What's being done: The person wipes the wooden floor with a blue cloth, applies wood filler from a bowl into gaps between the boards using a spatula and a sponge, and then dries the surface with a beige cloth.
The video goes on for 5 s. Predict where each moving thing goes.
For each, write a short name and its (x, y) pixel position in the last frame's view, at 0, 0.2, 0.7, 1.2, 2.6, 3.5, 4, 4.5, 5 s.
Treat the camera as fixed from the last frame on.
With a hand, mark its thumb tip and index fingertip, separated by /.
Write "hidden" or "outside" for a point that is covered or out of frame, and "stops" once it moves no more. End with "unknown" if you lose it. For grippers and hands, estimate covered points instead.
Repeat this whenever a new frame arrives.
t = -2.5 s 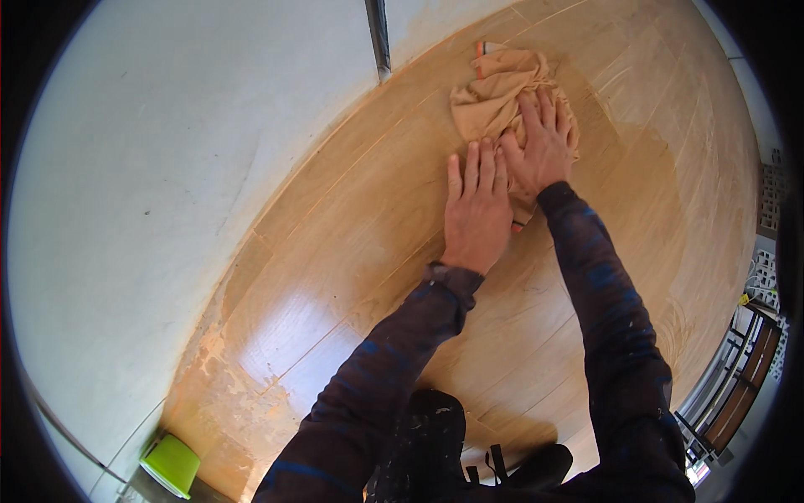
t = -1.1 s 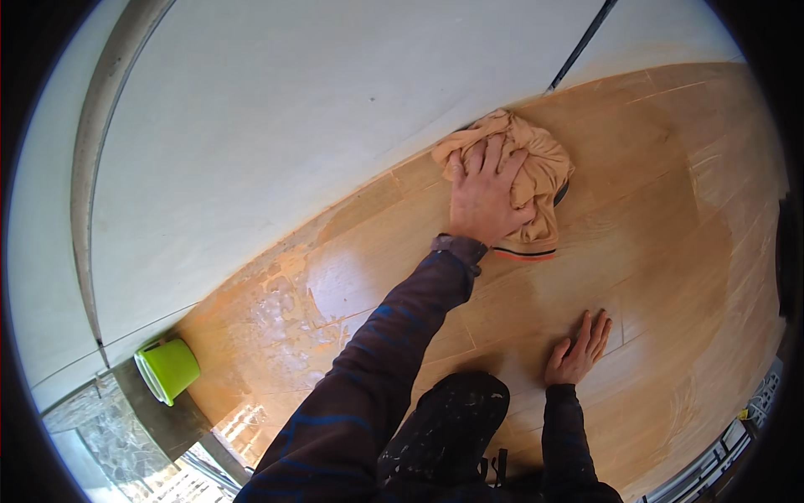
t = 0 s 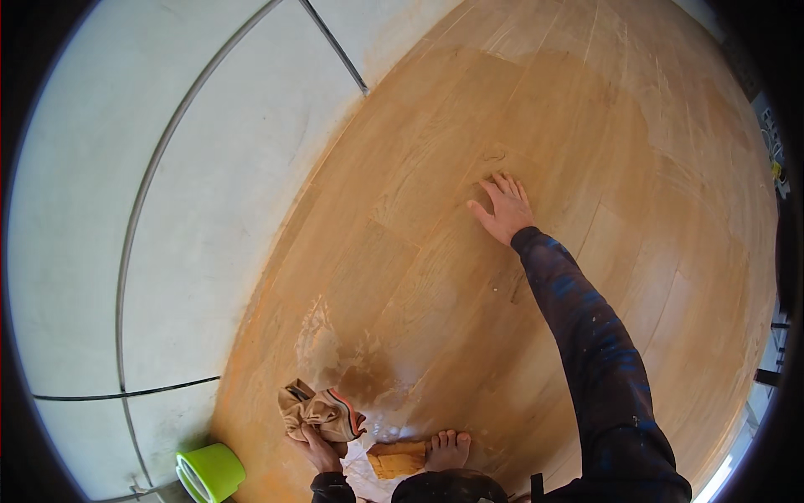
beige cloth with black and orange stripes: (320, 412) (373, 387) (545, 361) (491, 392) (401, 259) (339, 338) (432, 292) (410, 340) (326, 293)
orange-yellow sponge: (397, 459) (397, 459) (364, 467) (256, 467) (277, 434) (269, 432) (263, 473) (274, 479) (272, 481)
left hand: (300, 424)/(290, 420) (368, 414)/(339, 399) (383, 459)/(373, 454) (268, 442)/(261, 441) (294, 425)/(289, 424) (283, 422)/(277, 418) (368, 499)/(367, 485) (281, 469)/(277, 466) (285, 474)/(280, 471)
right hand: (473, 205)/(482, 178) (415, 396)/(401, 363) (553, 382)/(547, 356) (484, 437)/(509, 390) (373, 250)/(405, 222) (315, 352)/(336, 328) (409, 297)/(444, 275) (392, 341)/(403, 304) (305, 307)/(300, 263)

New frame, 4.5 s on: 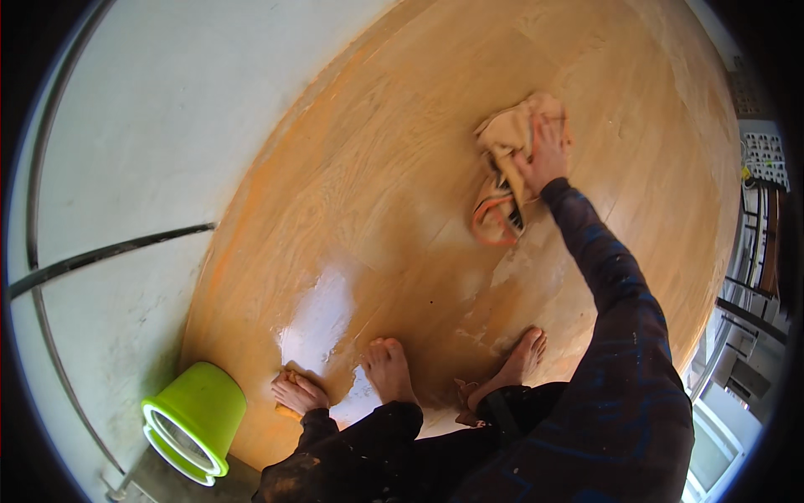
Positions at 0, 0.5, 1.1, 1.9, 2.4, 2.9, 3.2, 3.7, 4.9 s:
beige cloth with black and orange stripes: (513, 161) (422, 90) (283, 318) (350, 143) (266, 330) (366, 267) (373, 266) (370, 261) (353, 292)
orange-yellow sponge: (293, 394) (303, 403) (304, 389) (291, 389) (292, 418) (278, 361) stops
left hand: (299, 375)/(289, 372) (309, 381)/(301, 378) (302, 371)/(292, 368) (284, 365)/(272, 366) (269, 403)/(266, 407) (288, 303)/(283, 293) (379, 267)/(378, 232) (378, 251)/(367, 228) (311, 298)/(304, 273)
right hand: (509, 152)/(531, 114) (398, 98)/(403, 47) (280, 348)/(256, 321) (331, 137)/(324, 101) (257, 351)/(238, 335) (520, 274)/(499, 238) (498, 407)/(511, 391) (560, 341)/(561, 335) (368, 167)/(367, 146)

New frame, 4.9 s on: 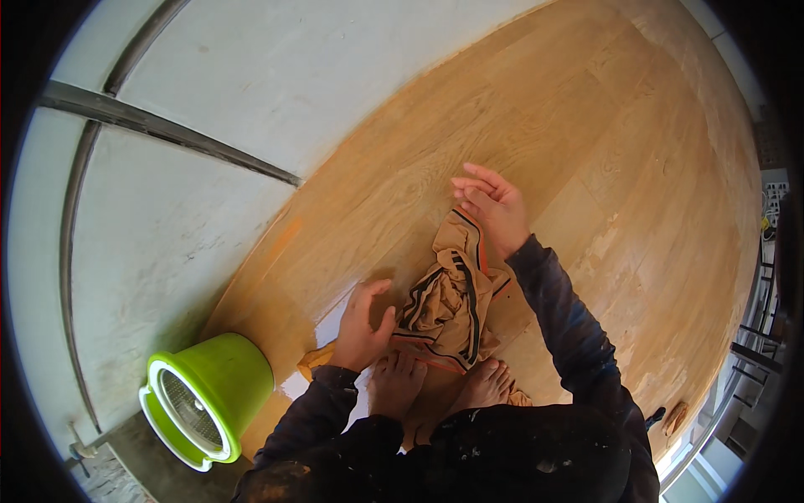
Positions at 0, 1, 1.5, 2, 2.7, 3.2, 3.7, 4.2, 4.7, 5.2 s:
beige cloth with black and orange stripes: (450, 299) (450, 299) (450, 299) (450, 299) (460, 211) (463, 159) (340, 279) (318, 361) (395, 256) (512, 100)
orange-yellow sponge: (315, 362) (354, 372) (353, 367) (360, 359) (346, 380) (301, 461) (299, 449) (290, 435) (284, 441) (302, 447)
left hand: (390, 312)/(387, 285) (320, 349)/(317, 334) (321, 346)/(317, 333) (324, 343)/(321, 328) (335, 389)/(320, 376) (289, 449)/(280, 446) (282, 443)/(272, 445) (289, 435)/(280, 436) (322, 411)/(310, 409) (337, 421)/(329, 422)
right hand: (469, 187)/(464, 167) (399, 175)/(384, 140) (391, 184)/(377, 148) (392, 187)/(374, 150) (451, 214)/(462, 150) (436, 122)/(460, 75) (315, 273)/(299, 227) (306, 322)/(306, 292) (363, 291)/(357, 249) (493, 90)/(516, 68)

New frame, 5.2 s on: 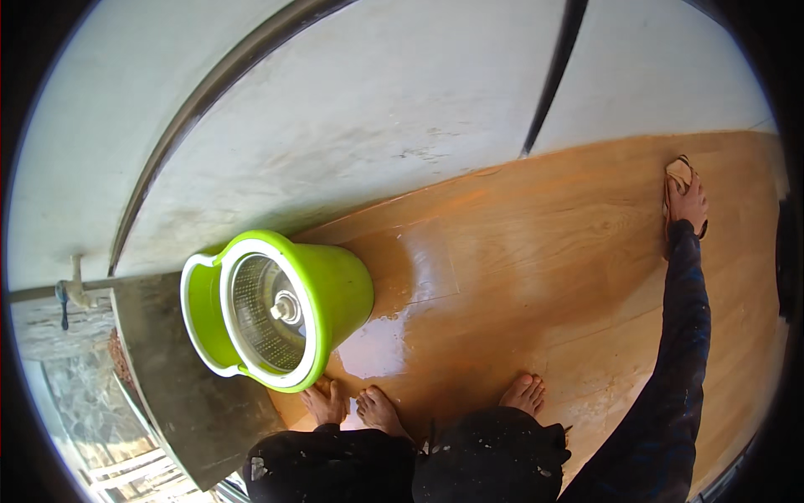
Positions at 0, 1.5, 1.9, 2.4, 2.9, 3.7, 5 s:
beige cloth with black and orange stripes: (681, 195) (676, 174) (566, 223) (677, 203) (661, 191) (430, 354) hidden
green spin mop bucket: (276, 311) (276, 311) (276, 311) (276, 311) (276, 311) (275, 316) (266, 416)
left hand: (379, 386)/(369, 383) (502, 393)/(501, 406) (511, 383)/(512, 391) (394, 337)/(383, 329) (373, 351)/(358, 335) (289, 378)/(280, 365) (179, 318)/(185, 310)
right hand: (672, 178)/(694, 171) (668, 157)/(671, 139) (533, 227)/(534, 194) (676, 170)/(685, 155) (644, 172)/(647, 153) (410, 291)/(415, 270) (312, 461)/(327, 443)

